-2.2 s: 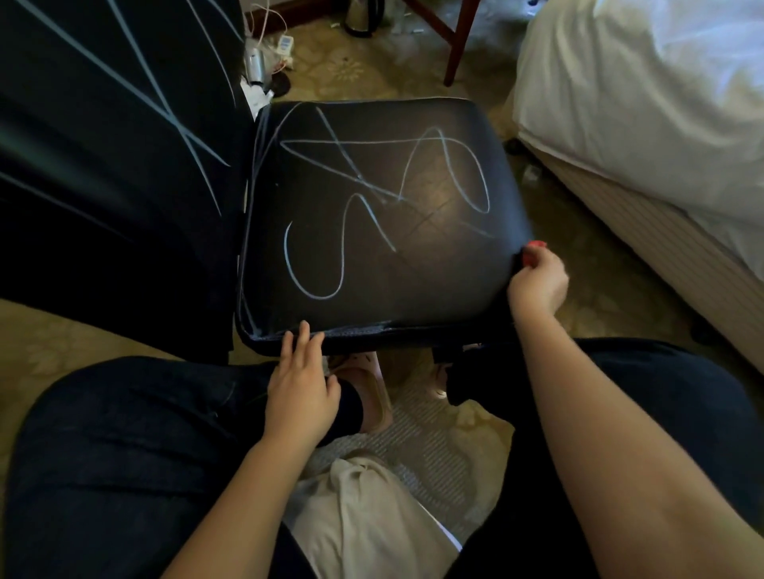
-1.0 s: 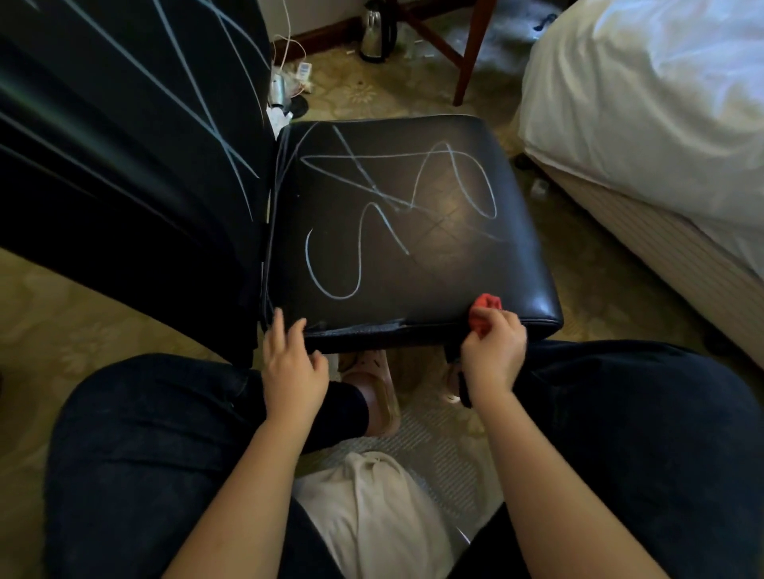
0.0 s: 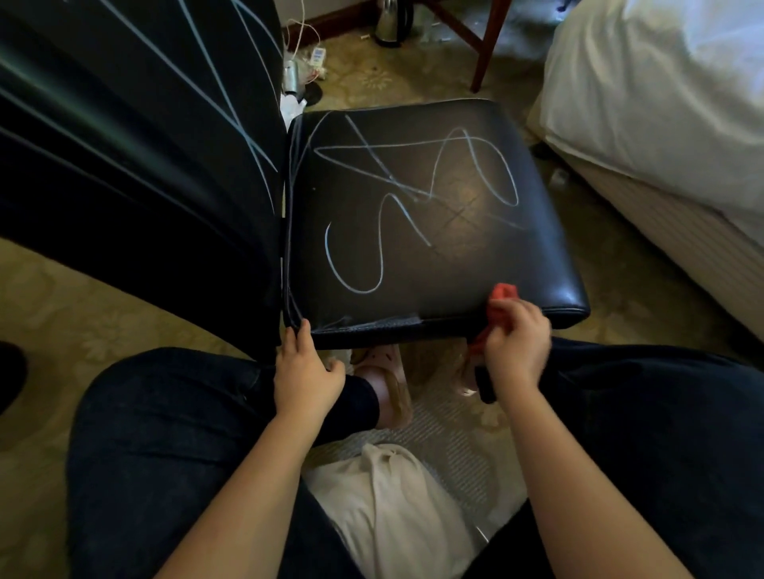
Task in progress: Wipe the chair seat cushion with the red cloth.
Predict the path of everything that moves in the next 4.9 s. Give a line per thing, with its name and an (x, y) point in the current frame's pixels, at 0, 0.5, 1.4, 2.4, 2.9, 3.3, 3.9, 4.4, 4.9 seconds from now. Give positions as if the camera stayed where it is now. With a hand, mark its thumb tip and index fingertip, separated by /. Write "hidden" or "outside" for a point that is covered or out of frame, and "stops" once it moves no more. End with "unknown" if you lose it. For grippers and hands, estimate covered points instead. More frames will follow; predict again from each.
red cloth: (500, 301) (424, 316) (432, 320) (476, 308) (404, 325) (416, 293) (369, 319) (380, 326) (387, 325)
left hand: (334, 356)/(299, 316) (343, 365)/(317, 322) (360, 373)/(324, 327) (354, 369)/(317, 323) (345, 365)/(310, 318) (342, 362)/(314, 319) (331, 366)/(307, 328) (318, 369)/(311, 329) (318, 369)/(314, 330)
right hand: (501, 332)/(490, 308) (435, 347)/(420, 331) (431, 349)/(423, 330) (486, 333)/(473, 314) (415, 352)/(401, 336) (411, 311)/(411, 288) (366, 348)/(365, 330) (376, 359)/(373, 340) (384, 354)/(383, 341)

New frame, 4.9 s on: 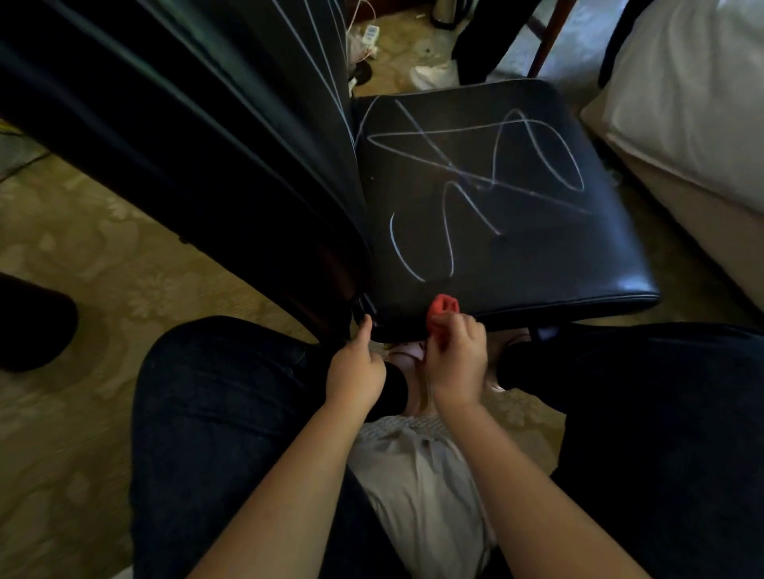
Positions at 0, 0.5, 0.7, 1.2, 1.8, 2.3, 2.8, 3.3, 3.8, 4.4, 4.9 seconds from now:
red cloth: (441, 312) (460, 310) (384, 312) (359, 312) (353, 278) (358, 281) (353, 287) (355, 292) (349, 255) (351, 263) hidden
left hand: (369, 348)/(366, 309) (370, 347)/(367, 307) (369, 348)/(366, 308) (361, 372)/(357, 331) (349, 366)/(352, 324) (349, 356)/(347, 308) (356, 350)/(354, 302) stops
right hand: (435, 341)/(434, 328) (458, 337)/(457, 328) (388, 342)/(382, 327) (370, 338)/(361, 321) (359, 274)/(356, 262) (358, 260)/(355, 258) (354, 273)/(353, 271) (350, 274)/(344, 259) (350, 235)/(348, 226) (346, 224)/(344, 211) (354, 182)/(352, 175)

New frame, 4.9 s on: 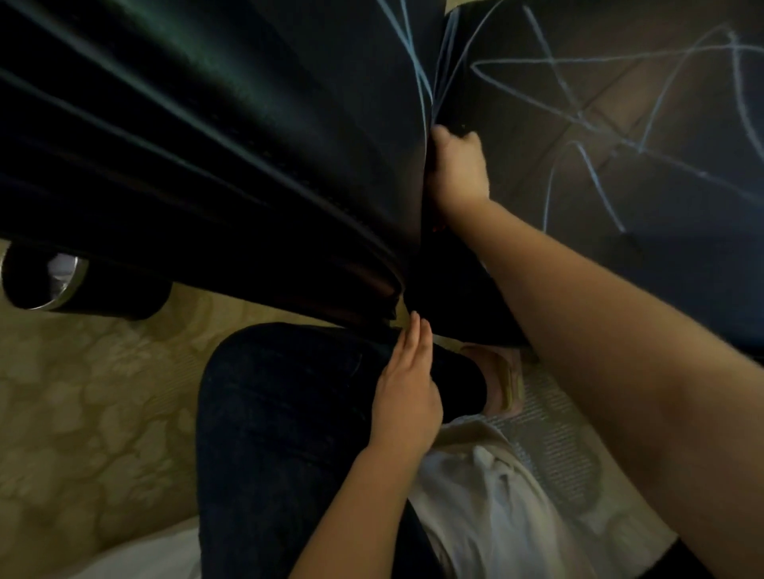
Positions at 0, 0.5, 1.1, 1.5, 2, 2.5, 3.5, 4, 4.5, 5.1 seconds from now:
red cloth: hidden hidden (453, 286) (529, 313) (481, 323) (457, 322) (538, 309) (719, 362) (531, 335) (474, 282)
black leather swivel chair: (575, 165) (575, 167) (573, 181) (577, 176) (580, 175) (582, 177) (598, 166) (623, 159) (625, 147) (626, 143)
left hand: (426, 364)/(423, 308) (427, 364)/(425, 307) (413, 363)/(412, 314) (416, 357)/(412, 309) (413, 350)/(413, 310) (435, 352)/(435, 314) (457, 359)/(445, 307) (492, 367)/(486, 315) (438, 355)/(433, 301) (435, 349)/(421, 296)
right hand: (436, 152)/(433, 141) (432, 152)/(429, 141) (464, 284)/(453, 270) (544, 329)/(540, 308) (496, 339)/(484, 324) (466, 349)/(460, 331) (542, 330)/(536, 310) (718, 379)/(717, 357) (543, 356)/(538, 328) (477, 308)/(471, 276)

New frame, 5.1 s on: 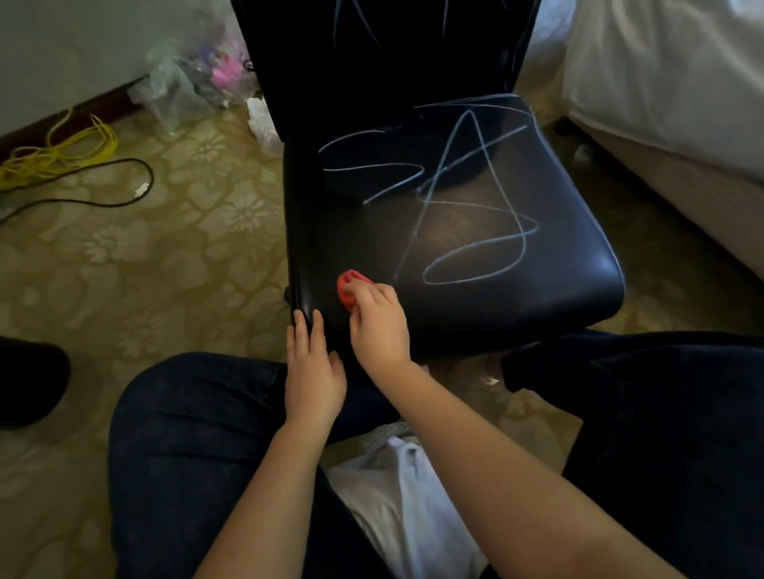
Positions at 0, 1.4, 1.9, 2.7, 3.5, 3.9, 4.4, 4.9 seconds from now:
red cloth: (350, 288) (414, 295) (477, 292) (543, 291) (551, 288) (458, 330) (497, 352) (549, 287)
left hand: (332, 351)/(312, 309) (359, 350)/(349, 307) (356, 347)/(342, 304) (375, 349)/(368, 305) (383, 358)/(367, 310) (371, 358)/(352, 309) (410, 357)/(398, 308) (404, 359)/(393, 309)
right hand: (356, 307)/(347, 284) (414, 324)/(411, 301) (482, 302)/(480, 279) (557, 303)/(551, 277) (563, 291)/(561, 271) (477, 357)/(461, 334) (508, 377)/(495, 357) (557, 307)/(546, 279)

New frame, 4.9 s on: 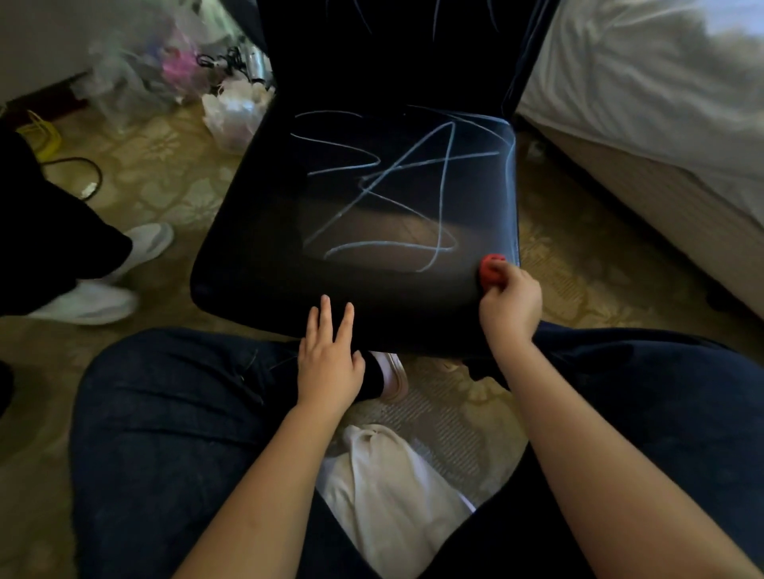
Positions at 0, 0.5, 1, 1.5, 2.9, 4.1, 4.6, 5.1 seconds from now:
red cloth: (492, 271) (504, 253) (452, 262) (414, 279) (365, 269) (448, 416) (466, 383) (472, 386)
left hand: (356, 348)/(344, 298) (350, 342)/(337, 297) (341, 338)/(323, 294) (340, 334)/(318, 292) (329, 330)/(305, 289) (377, 355)/(384, 310) (380, 359)/(387, 312) (379, 373)/(390, 315)
right hand: (499, 290)/(489, 263) (515, 258)/(503, 235) (466, 271)/(449, 256) (437, 296)/(412, 277) (384, 286)/(363, 265) (463, 399)/(457, 396) (471, 371)/(475, 369) (477, 373)/(482, 372)

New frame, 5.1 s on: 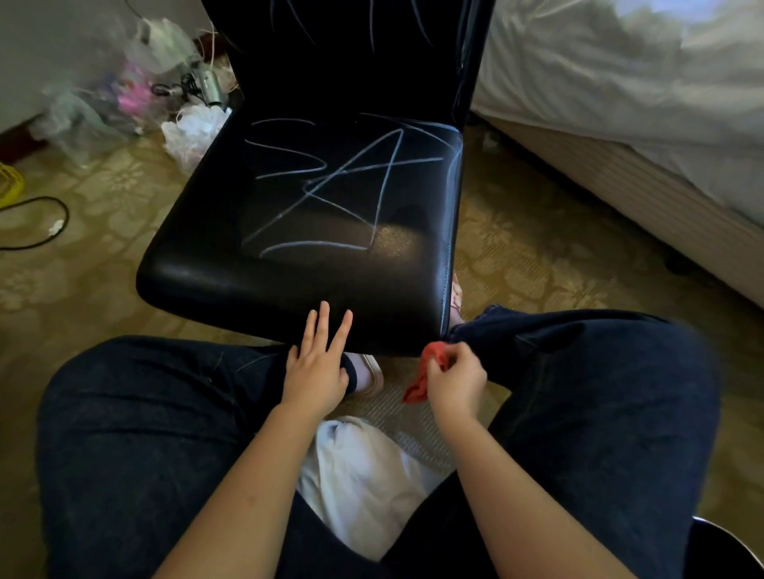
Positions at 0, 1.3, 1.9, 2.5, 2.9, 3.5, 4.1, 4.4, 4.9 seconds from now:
red cloth: (429, 365) (395, 347) (369, 377) (381, 346) (366, 367) (360, 349) (352, 346) (393, 317) (331, 350)
left hand: (341, 365)/(343, 308) (301, 341)/(298, 307) (324, 347)/(340, 308) (318, 342)/(336, 307) (312, 344)/(325, 310) (314, 348)/(323, 312) (306, 350)/(322, 309) (298, 356)/(303, 311) (292, 360)/(293, 311)
right hand: (432, 353)/(436, 351) (393, 353)/(395, 348) (367, 382)/(359, 368) (381, 351)/(374, 340) (362, 370)/(356, 358) (357, 357)/(350, 346) (351, 359)/(345, 344) (394, 330)/(388, 313) (334, 379)/(324, 350)

